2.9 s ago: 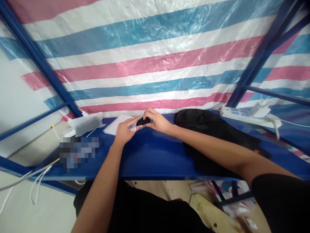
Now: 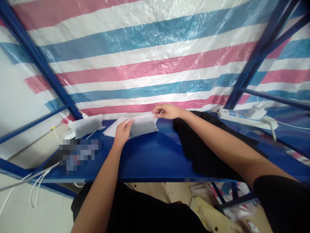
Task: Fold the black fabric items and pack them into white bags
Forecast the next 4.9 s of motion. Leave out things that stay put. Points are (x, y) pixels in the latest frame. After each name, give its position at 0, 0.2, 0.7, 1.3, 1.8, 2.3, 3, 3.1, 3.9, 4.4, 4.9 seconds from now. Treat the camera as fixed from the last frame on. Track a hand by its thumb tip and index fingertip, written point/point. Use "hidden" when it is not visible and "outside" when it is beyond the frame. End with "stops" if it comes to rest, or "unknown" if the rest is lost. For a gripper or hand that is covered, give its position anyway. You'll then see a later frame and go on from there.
translucent white bag: (143, 125) (145, 119) (101, 113) (90, 127) stops
black fabric item with orange logo: (211, 146) (211, 146) (211, 146) (211, 146) (211, 144) (202, 143) (146, 139) (148, 139) (144, 146) (149, 147) (147, 135)
left hand: (133, 120)/(135, 126) (127, 119)/(131, 127) (132, 130)/(136, 128) (135, 130)/(138, 122) (131, 130)/(134, 128) (133, 124)/(135, 123) (182, 146)/(183, 138) (182, 144)/(186, 140) (134, 155)/(135, 155) (159, 179)/(166, 160) (146, 129)/(148, 120)
right hand: (155, 116)/(154, 115) (152, 106)/(152, 107) (111, 101)/(111, 102) (101, 117)/(101, 115) (170, 128)/(173, 124) (168, 117)/(167, 114) (159, 121)/(161, 116) (161, 120)/(162, 115) (136, 121)/(133, 122) (147, 117)/(145, 119) unknown

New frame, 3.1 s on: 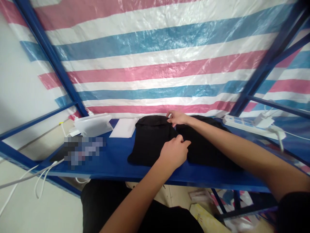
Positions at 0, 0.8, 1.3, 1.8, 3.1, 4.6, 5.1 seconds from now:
black fabric item with orange logo: (152, 140) (149, 147) (154, 148) (153, 136) (151, 128) (153, 134) (156, 130)
left hand: (186, 148)/(191, 144) (139, 155)/(139, 155) (161, 181)/(169, 162) (151, 130)/(154, 122) unknown
right hand: (165, 122)/(166, 118) (140, 121)/(138, 123) (152, 119)/(150, 120) unknown

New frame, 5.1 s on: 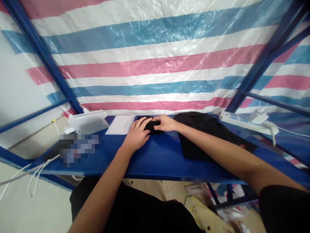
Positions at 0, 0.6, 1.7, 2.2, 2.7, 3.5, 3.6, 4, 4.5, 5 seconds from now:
left hand: (149, 135)/(151, 135) (148, 133)/(150, 136) (146, 128)/(147, 132) (144, 126)/(143, 127) (143, 129)/(148, 128) (147, 130)/(148, 127) (147, 131)/(148, 128) (148, 129)/(148, 128) (146, 126)/(146, 130) (147, 129)/(151, 125)

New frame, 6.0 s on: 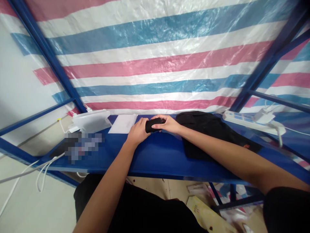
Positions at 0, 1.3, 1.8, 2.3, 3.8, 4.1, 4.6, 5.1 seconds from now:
black fabric item with orange logo: (154, 125) (156, 118) (151, 116) (147, 119) (150, 124) (150, 123) (150, 119) (151, 121)
translucent white bag: (124, 123) (124, 121) (130, 121) (141, 123) (142, 126) (143, 127) (143, 125) (146, 126)
left hand: (150, 131)/(149, 122) (129, 122)/(131, 124) (133, 124)/(133, 117) (144, 127)/(143, 115) (149, 130)/(149, 118) (147, 130)/(148, 118) (145, 124)/(149, 120) (148, 128)/(152, 124)
right hand: (153, 127)/(152, 120) (156, 121)/(157, 114) (153, 121)/(152, 113) (153, 127)/(147, 129) (152, 128)/(147, 122) (153, 125)/(148, 121) (152, 125)/(147, 121) (151, 135)/(147, 126)

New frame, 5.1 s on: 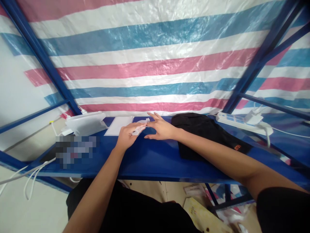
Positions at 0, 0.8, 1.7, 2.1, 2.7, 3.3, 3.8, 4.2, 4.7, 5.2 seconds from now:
translucent white bag: (140, 129) (144, 129) (150, 120) (151, 126) (148, 117) (150, 128) (148, 130) (149, 117) (128, 108) (108, 118)
stack of flat white bags: (117, 126) (117, 126) (117, 126) (117, 126) (117, 126) (117, 126) (117, 126) (116, 125) (133, 126) hidden
left hand: (143, 130)/(147, 126) (142, 128)/(146, 122) (138, 122)/(136, 112) (143, 122)/(148, 119) (129, 121)/(131, 120) (136, 122)/(135, 117) (141, 122)/(142, 121) (128, 125)/(128, 124) (139, 131)/(142, 133) unknown
right hand: (147, 137)/(142, 128) (150, 129)/(147, 125) (154, 111)/(156, 107) (149, 119)/(149, 119) (157, 105)/(163, 103) (153, 123)/(153, 123) (151, 123)/(152, 123) (153, 112)/(155, 114) (128, 102)/(130, 104) (102, 110)/(106, 113)

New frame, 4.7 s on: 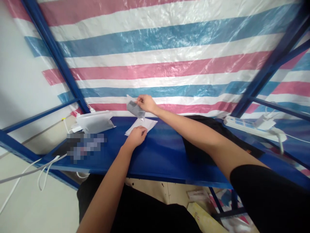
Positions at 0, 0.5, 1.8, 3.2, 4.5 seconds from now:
translucent white bag: (136, 108) (116, 117) stops
black fabric item with orange logo: (218, 135) (218, 135) (180, 143) (166, 151) (166, 134)
right hand: (136, 102)/(138, 104) (110, 109)/(114, 112) (171, 121)/(167, 119) (154, 119)/(152, 119) (167, 120)/(166, 119)

